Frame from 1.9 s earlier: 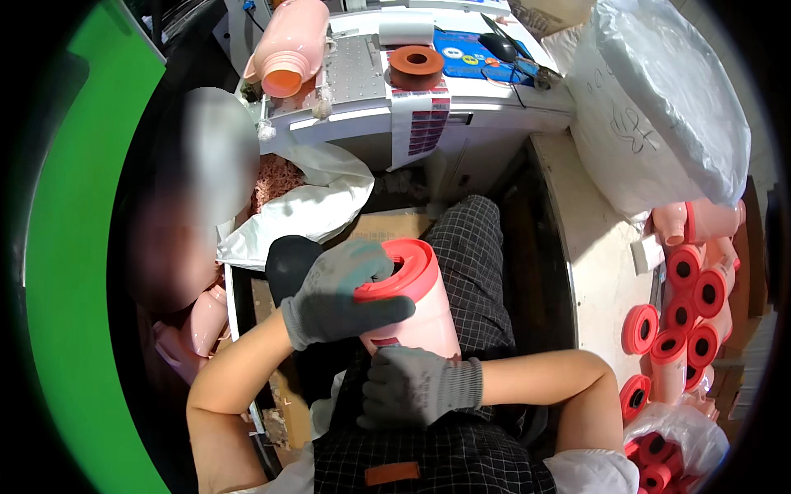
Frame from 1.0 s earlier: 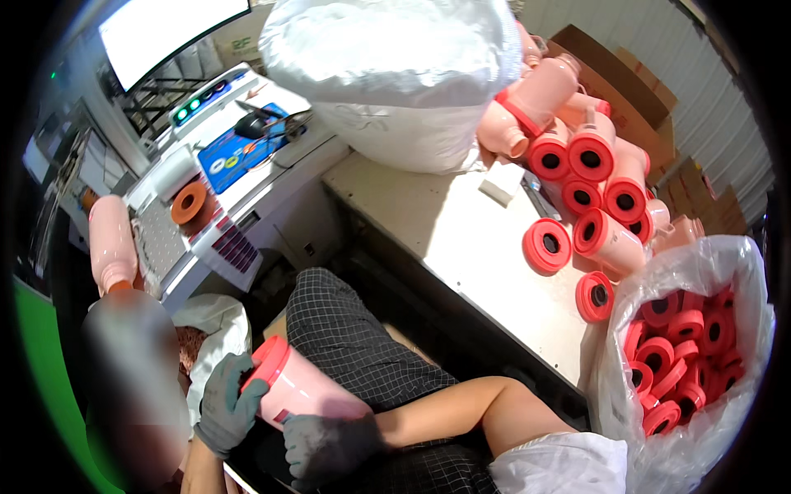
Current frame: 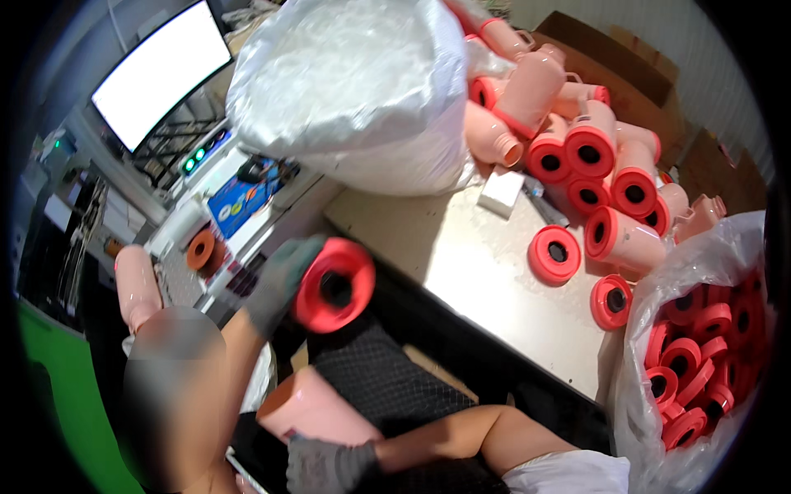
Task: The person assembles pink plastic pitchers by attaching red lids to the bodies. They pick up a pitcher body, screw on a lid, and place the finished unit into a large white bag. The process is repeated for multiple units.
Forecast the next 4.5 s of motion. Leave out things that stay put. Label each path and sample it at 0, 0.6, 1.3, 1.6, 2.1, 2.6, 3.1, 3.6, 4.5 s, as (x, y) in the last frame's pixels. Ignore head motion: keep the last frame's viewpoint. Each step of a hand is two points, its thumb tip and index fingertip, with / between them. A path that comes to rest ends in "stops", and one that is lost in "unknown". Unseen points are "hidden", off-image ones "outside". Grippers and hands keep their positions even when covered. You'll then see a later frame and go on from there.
pink pitcher body: (316, 417) (296, 388) (225, 300) (149, 274) (143, 293) stops
pink pitcher body: (138, 288) (138, 288) (134, 301) (146, 375) (263, 470) (278, 467) (302, 397) (340, 376) (407, 340)
red round lid: (334, 287) (471, 209) (471, 209) (471, 209) (471, 209) (471, 209) (471, 209) (448, 217) hidden
left hand: (325, 277)/(320, 252) (275, 390)/(278, 383) (166, 334)/(148, 319) (183, 409)/(159, 405) (270, 472)/(242, 460) (273, 486)/(263, 457) (260, 423)/(250, 405) (268, 423)/(256, 409) (310, 371)/(293, 348)
right hand: (301, 482)/(299, 472) (338, 445)/(319, 409) (300, 346)/(272, 298) (201, 303)/(157, 283) (165, 322)/(140, 313) (162, 383)/(134, 362) (494, 224)/(530, 216) (469, 213)/(480, 213) (743, 346)/(744, 347)

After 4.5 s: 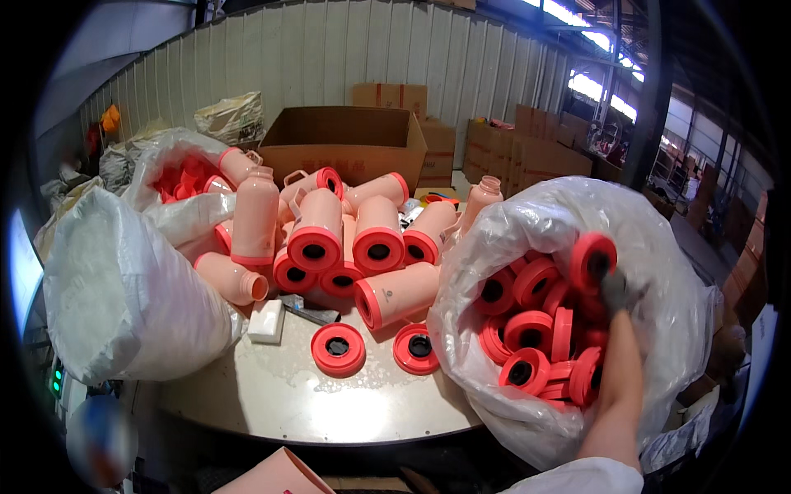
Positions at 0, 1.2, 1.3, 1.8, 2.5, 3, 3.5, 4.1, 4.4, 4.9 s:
pink pitcher body: (278, 478) outside outside outside (290, 462) (411, 205) (431, 215) stops
red round lid: (593, 263) outside outside (242, 471) (338, 398) (419, 224) (431, 244) stops
pink pitcher with red lid: (255, 217) (255, 217) (255, 217) (255, 217) (255, 217) (255, 217) (255, 217) (255, 217) (234, 218) (217, 245)
pink pitcher with red lid: (311, 188) (311, 188) (311, 188) (311, 188) (311, 188) (311, 188) (311, 186) (293, 189) stops
right hand: (596, 251)/(600, 249) outside outside (234, 476)/(236, 477) (326, 398)/(315, 390) (438, 218)/(436, 216) (321, 182)/(337, 182) (292, 181)/(299, 177) (248, 170)/(263, 171) (260, 200)/(273, 198)

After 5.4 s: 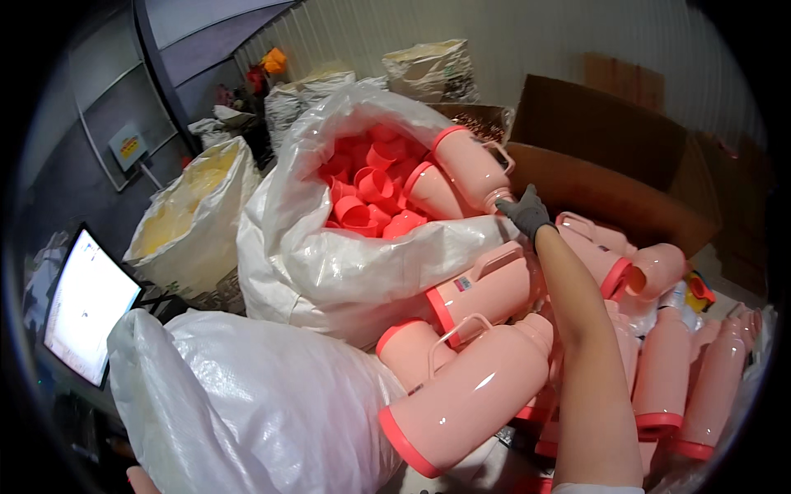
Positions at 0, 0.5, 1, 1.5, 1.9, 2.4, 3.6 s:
pink pitcher with red lid: (473, 169) (464, 148) (381, 176) (400, 203) stops
pink pitcher with red lid: (593, 259) (593, 259) (593, 259) (580, 258) (559, 215) (479, 192) (479, 192)
pink pitcher with red lid: (603, 235) (603, 235) (603, 235) (598, 237) (594, 239) (589, 241) (474, 417)
right hand: (496, 205)/(528, 188) (480, 199)/(468, 193) (402, 241)/(379, 222) (586, 230)/(609, 224) (571, 204)/(583, 195) (612, 229)/(622, 236) outside/(499, 475)

